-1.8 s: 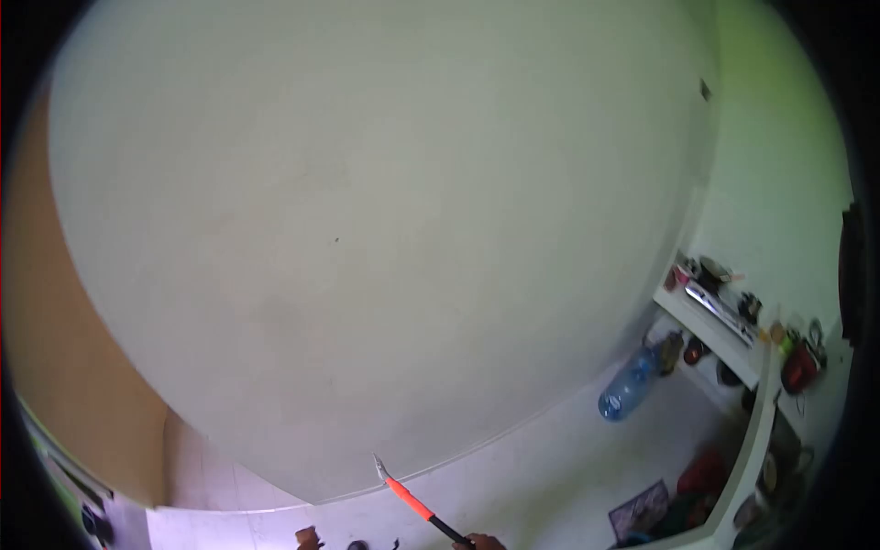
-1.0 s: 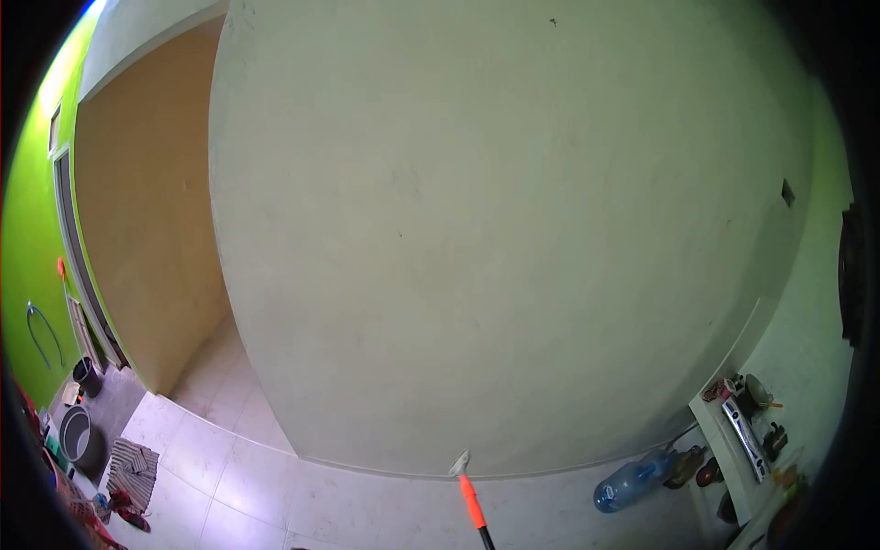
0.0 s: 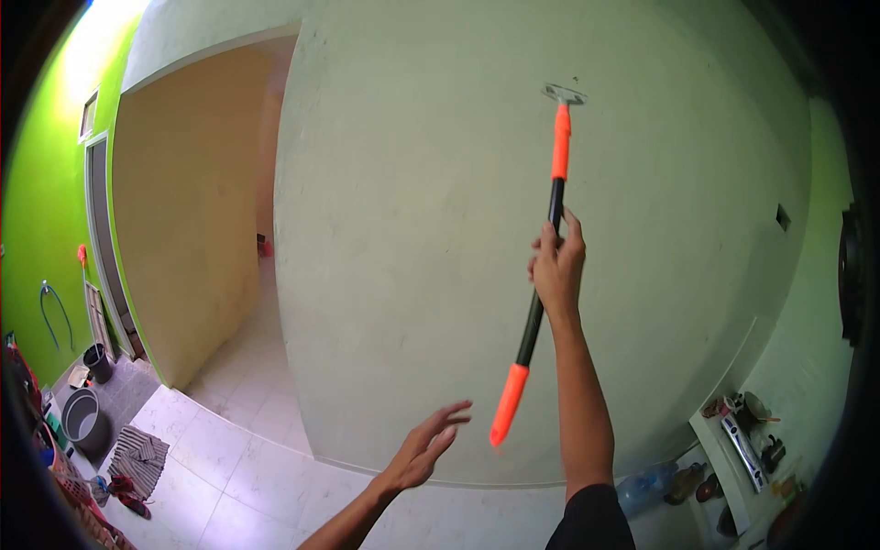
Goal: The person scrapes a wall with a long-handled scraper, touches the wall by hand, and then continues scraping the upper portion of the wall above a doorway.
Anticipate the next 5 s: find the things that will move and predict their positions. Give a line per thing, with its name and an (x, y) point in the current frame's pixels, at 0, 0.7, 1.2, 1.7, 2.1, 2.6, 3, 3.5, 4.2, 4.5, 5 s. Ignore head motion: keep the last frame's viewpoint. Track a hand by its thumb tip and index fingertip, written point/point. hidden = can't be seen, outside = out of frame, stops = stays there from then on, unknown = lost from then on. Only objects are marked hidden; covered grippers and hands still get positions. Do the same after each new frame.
long-handled orange and black scraper: (545, 265) (546, 203) (548, 184) (562, 172) (567, 151) (566, 149) (564, 132) (572, 116) (563, 109) (552, 159) (581, 143)
left hand: (452, 428)/(464, 404) (533, 270)/(548, 288) (538, 261)/(554, 286) (563, 235)/(582, 259) (569, 216)/(589, 239) (572, 206)/(593, 230) (564, 183)/(587, 210) (572, 163)/(597, 188) (559, 155)/(578, 179) (542, 227)/(559, 250) (581, 199)/(602, 227)
right hand: (548, 226)/(555, 215) (545, 147)/(545, 156) (546, 115)/(548, 115) (549, 105)/(548, 107) (551, 94)/(550, 98) (549, 86)/(548, 90) (546, 72)/(546, 78) (548, 61)/(547, 67) (549, 51)/(547, 57) (548, 88)/(548, 86) (562, 77)/(563, 90)

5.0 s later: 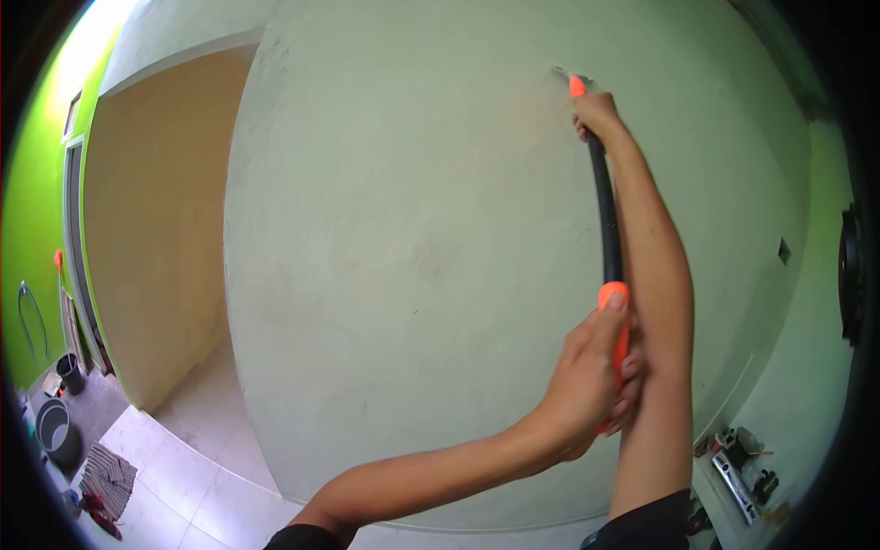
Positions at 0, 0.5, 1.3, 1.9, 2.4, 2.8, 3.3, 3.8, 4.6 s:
long-handled orange and black scraper: (604, 190) (607, 177) (568, 169) (472, 293) (483, 276) (473, 287) (494, 251) (467, 243) (456, 284)
left hand: (615, 295)/(637, 335) (623, 268)/(647, 309) (546, 261)/(563, 293) (423, 423)/(448, 447) (439, 418)/(470, 441) (435, 427)/(470, 452) (454, 396)/(490, 428) (418, 379)/(449, 404) (404, 422)/(429, 446)
right hand: (573, 97)/(573, 114) (574, 81)/(581, 98) (563, 82)/(564, 91) (492, 170)/(489, 184) (490, 152)/(487, 175) (480, 154)/(478, 175) (489, 139)/(487, 157) (477, 126)/(476, 150) (473, 171)/(472, 198)

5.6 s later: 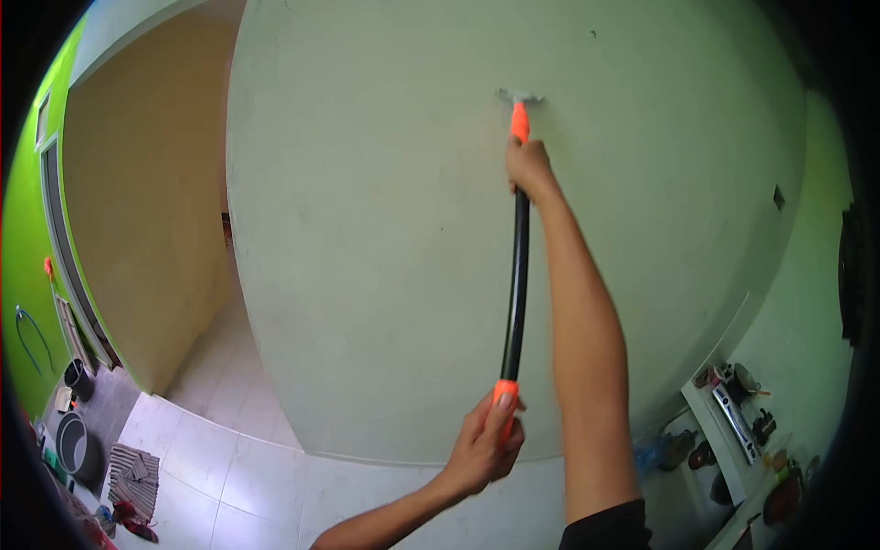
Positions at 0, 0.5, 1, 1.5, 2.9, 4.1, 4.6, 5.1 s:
long-handled orange and black scraper: (521, 256) (565, 245) (597, 253) (619, 271) (629, 258) (575, 339) (554, 454) (598, 448)
left hand: (503, 391)/(522, 410) (558, 379)/(571, 403) (586, 373)/(593, 395) (629, 384)/(632, 405) (624, 365)/(628, 383) (548, 435)/(549, 462) (533, 529)/outside (571, 523)/(565, 547)
right hand: (511, 137)/(511, 160) (544, 125)/(542, 151) (583, 145)/(580, 169) (599, 152)/(596, 181) (614, 149)/(611, 174) (581, 251)/(575, 265) (562, 375)/(557, 388) (614, 374)/(604, 387)

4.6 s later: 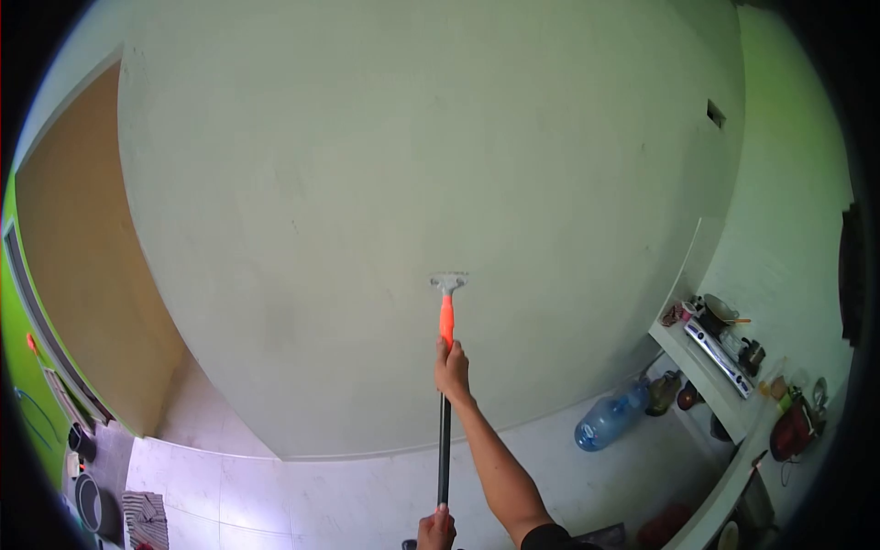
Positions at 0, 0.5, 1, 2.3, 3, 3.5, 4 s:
long-handled orange and black scraper: (445, 423) (498, 414) (569, 291) (585, 246) (592, 212) (586, 194) (575, 189)
left hand: (439, 506)/(444, 531) (485, 499)/(485, 525) (564, 389)/(570, 407) (604, 327)/(607, 333) (618, 294)/(622, 300) (610, 277)/(613, 282) (608, 272)/(613, 278)
right hand: (439, 339)/(443, 353) (502, 330)/(499, 345) (567, 210)/(558, 223) (561, 160)/(558, 175) (557, 124)/(555, 141) (552, 107)/(551, 123) (530, 96)/(531, 111)

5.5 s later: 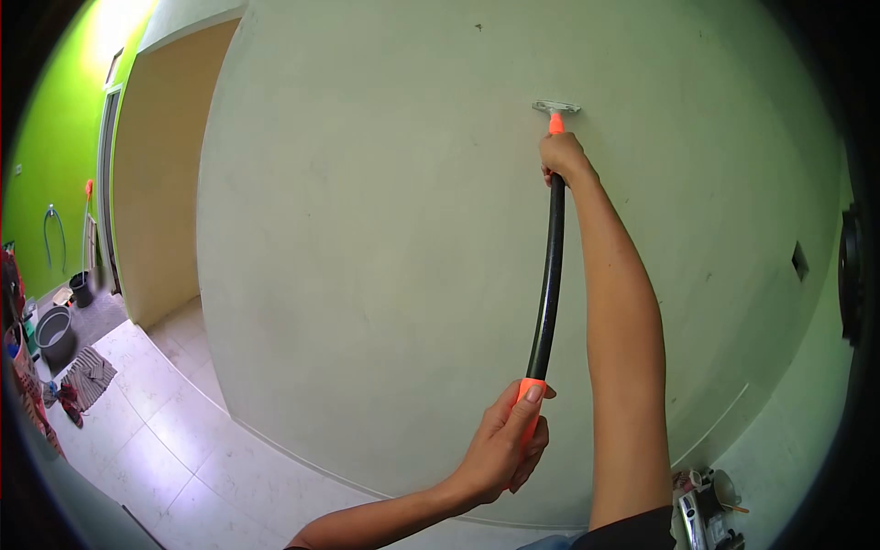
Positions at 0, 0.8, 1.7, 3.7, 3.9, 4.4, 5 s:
long-handled orange and black scraper: (554, 253) (536, 249) (528, 246) hidden (442, 513) (442, 509) (444, 519)
left hand: (538, 378)/(556, 395) (515, 385)/(534, 398) (496, 387)/(511, 399) unknown
right hand: (547, 131)/(546, 148) (532, 139)/(531, 150) (530, 124)/(527, 142) unknown

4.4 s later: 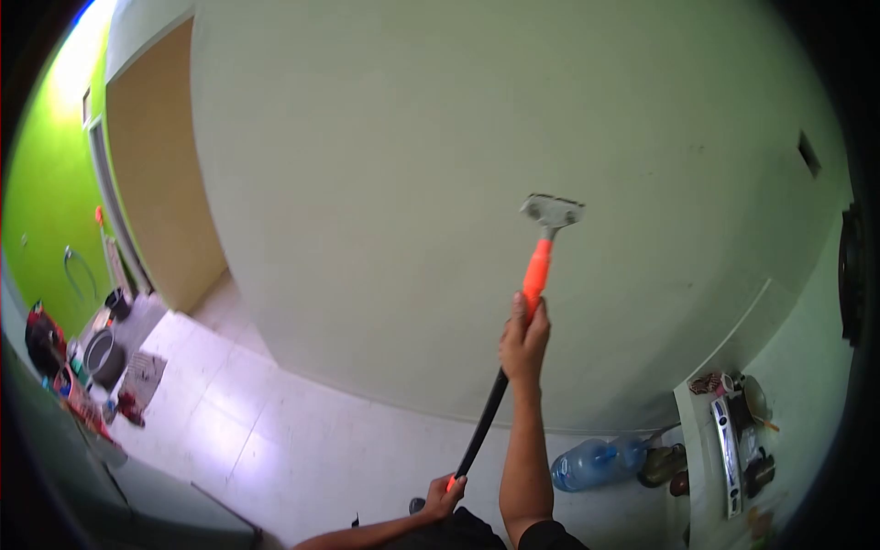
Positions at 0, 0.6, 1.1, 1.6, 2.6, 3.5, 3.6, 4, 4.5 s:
long-handled orange and black scraper: (498, 393) (501, 402) (497, 415) (499, 417) (445, 478) (360, 410) (357, 395) (323, 360) (292, 349)
left hand: (462, 477)/(457, 493) (472, 483)/(467, 497) (472, 485)/(467, 498) (473, 489)/(467, 501) (427, 478)/(434, 476) (319, 381)/(328, 390) (317, 371)/(327, 379) (301, 349)/(308, 357) (287, 343)/(295, 343)
right hand: (520, 297)/(515, 309) (519, 299)/(516, 314) (519, 299)/(515, 314) (520, 302)/(515, 314) (416, 444)/(416, 445) (350, 412)/(345, 394) (348, 397)/(347, 386) (326, 362)/(330, 362) (285, 351)/(295, 349)

